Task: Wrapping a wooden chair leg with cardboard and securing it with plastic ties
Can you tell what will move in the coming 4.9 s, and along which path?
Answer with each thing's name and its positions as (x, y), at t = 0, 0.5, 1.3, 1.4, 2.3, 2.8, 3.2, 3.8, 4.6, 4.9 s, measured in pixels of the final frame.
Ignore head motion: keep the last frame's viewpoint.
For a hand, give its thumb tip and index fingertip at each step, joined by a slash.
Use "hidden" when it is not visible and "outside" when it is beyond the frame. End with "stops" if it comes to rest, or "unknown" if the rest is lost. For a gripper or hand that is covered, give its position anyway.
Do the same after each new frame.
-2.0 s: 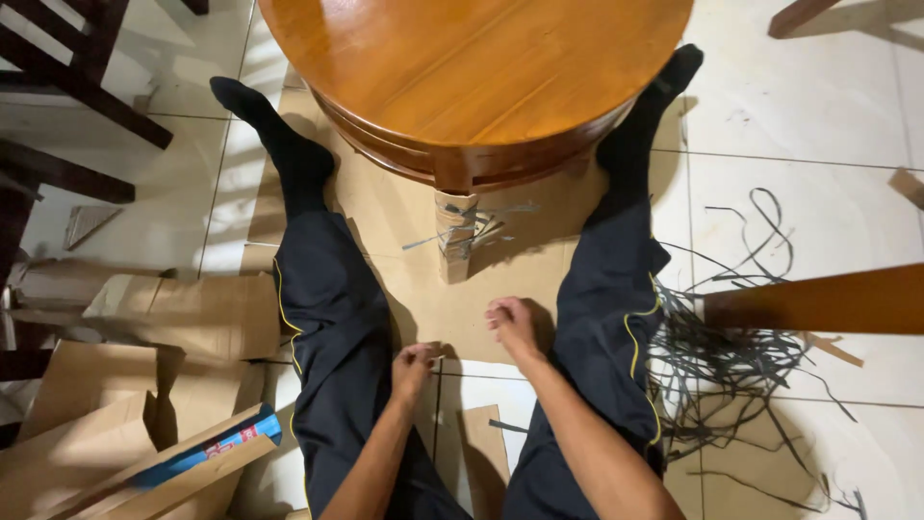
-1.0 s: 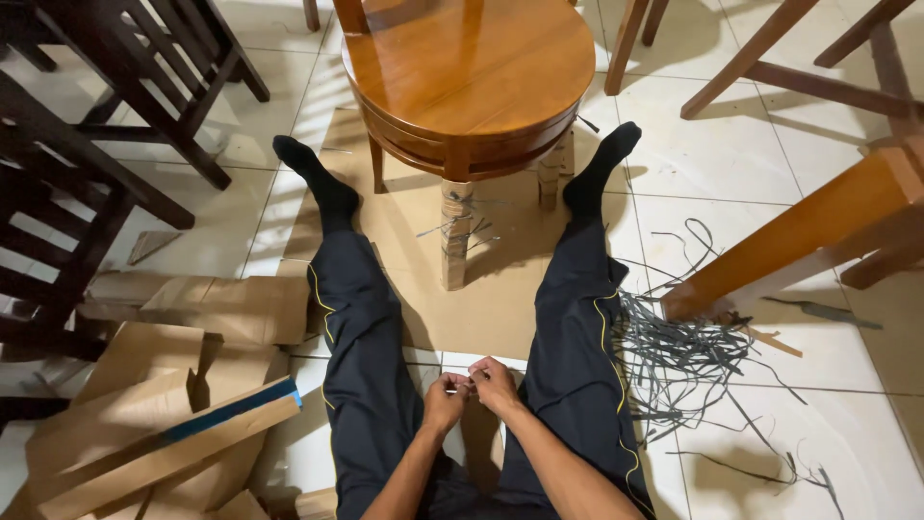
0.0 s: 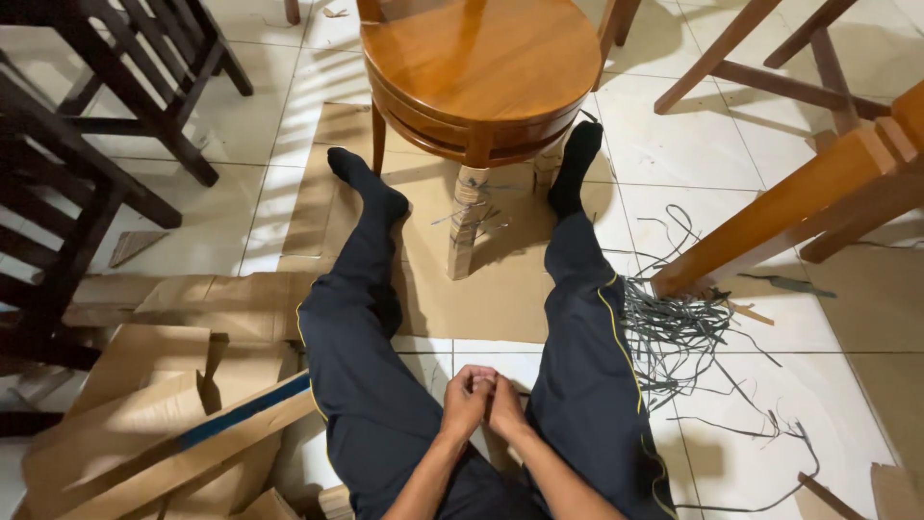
gray plastic tie strip: hidden hidden hidden hidden hidden hidden hidden (702, 331) (518, 317) (515, 259)
left hand: (488, 382)/(496, 375) (481, 381)/(487, 376) (391, 320)/(378, 320) (376, 283)/(373, 288) (383, 222)/(378, 222) (486, 344)/(483, 338) (488, 359)/(487, 354) (492, 360)/(492, 357) (475, 286)/(480, 293) (458, 263)/(443, 245)
right hand: (483, 389)/(479, 385) (472, 389)/(470, 387) (573, 293)/(598, 279) (578, 272)/(601, 250) (591, 236)/(601, 248) (634, 222)/(631, 223) (654, 320)/(658, 310) (691, 335)/(694, 333) (520, 325)/(515, 326) (517, 273)/(513, 274)

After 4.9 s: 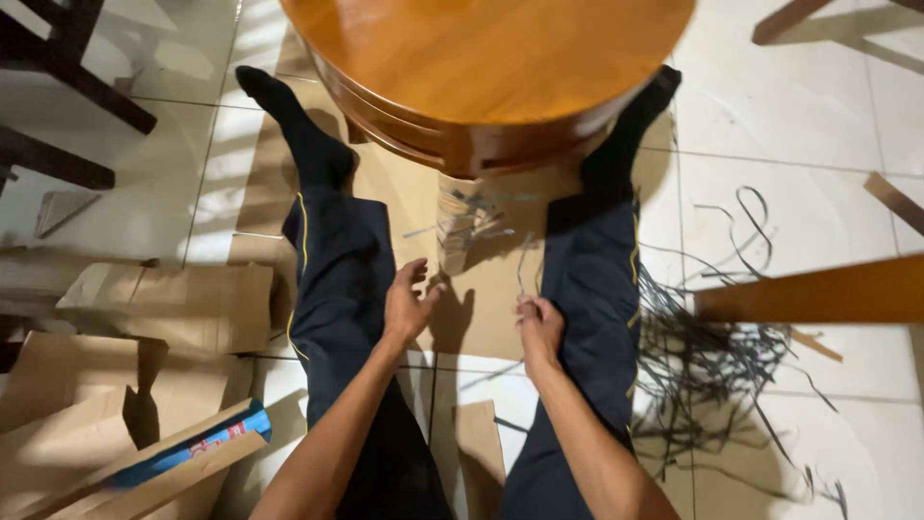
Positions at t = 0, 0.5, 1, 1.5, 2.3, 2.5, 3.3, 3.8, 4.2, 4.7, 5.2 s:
gray plastic tie strip: (521, 282) (459, 273) (447, 262) (453, 269) (452, 282) (453, 278) (448, 275) (450, 272) (457, 277) (461, 270) (461, 269)
left hand: (442, 291)/(424, 263) (457, 272)/(445, 246) (429, 244)/(435, 236) (417, 259)/(413, 261) (435, 291)/(437, 293) (447, 294)/(447, 295) (457, 293)/(453, 294) (451, 279)/(442, 279) (455, 276)/(448, 291) (432, 275)/(435, 272) (440, 273)/(444, 277)
right hand: (522, 303)/(517, 302) (463, 279)/(470, 277) (448, 270)/(455, 274) (472, 268)/(475, 267) (470, 286)/(462, 274) (467, 283)/(455, 272) (455, 291)/(443, 286) (461, 284)/(451, 276) (464, 283)/(463, 277) (490, 264)/(486, 267) (481, 242)/(477, 251)

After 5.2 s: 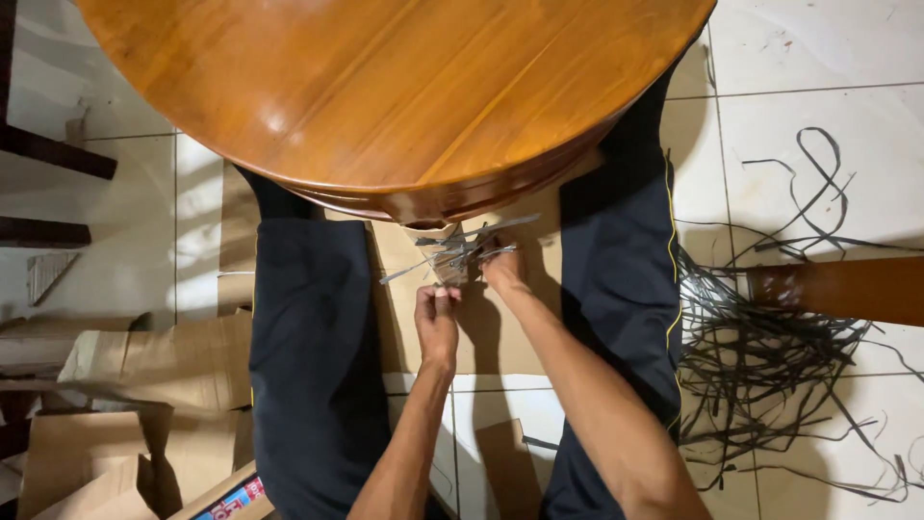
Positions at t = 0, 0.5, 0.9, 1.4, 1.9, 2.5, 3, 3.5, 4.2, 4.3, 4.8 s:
left hand: (438, 289)/(444, 293) (455, 285)/(459, 291) (465, 284)/(464, 290) (468, 280)/(465, 281) (461, 278)/(461, 274) (463, 279)/(461, 277) (464, 282)/(462, 279) (467, 280)/(462, 280) (464, 283)/(463, 280) (462, 283)/(460, 282) (450, 284)/(450, 286)
right hand: (485, 236)/(482, 246) (485, 265)/(484, 266) (479, 268)/(480, 276) (475, 267)/(482, 266) (474, 288)/(473, 287) (475, 283)/(474, 280) (472, 273)/(474, 273) (468, 272)/(471, 271) (466, 269)/(469, 268) (471, 267)/(475, 267) (485, 259)/(480, 259)

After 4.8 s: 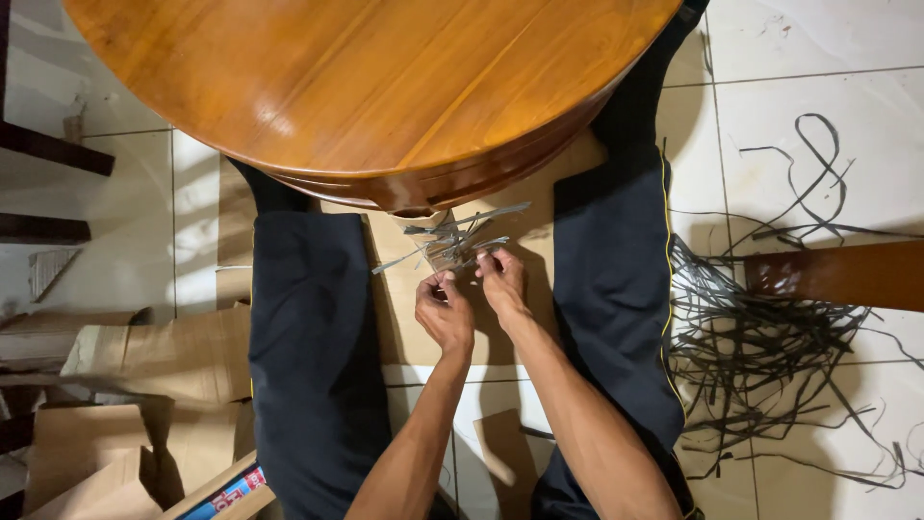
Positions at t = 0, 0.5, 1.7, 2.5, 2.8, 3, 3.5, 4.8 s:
left hand: (448, 276)/(448, 278) (403, 354)/(401, 353) (481, 432)/(483, 425) (481, 431)/(483, 426) (479, 431)/(482, 427) (480, 429)/(480, 426) (479, 456)/(485, 449) (502, 475)/(498, 459)
right hand: (483, 251)/(479, 251) (484, 305)/(486, 304) (477, 409)/(475, 407) (479, 414)/(470, 412) (478, 413)/(471, 411) (479, 412)/(471, 409) (490, 427)/(483, 417) (474, 432)/(468, 422)

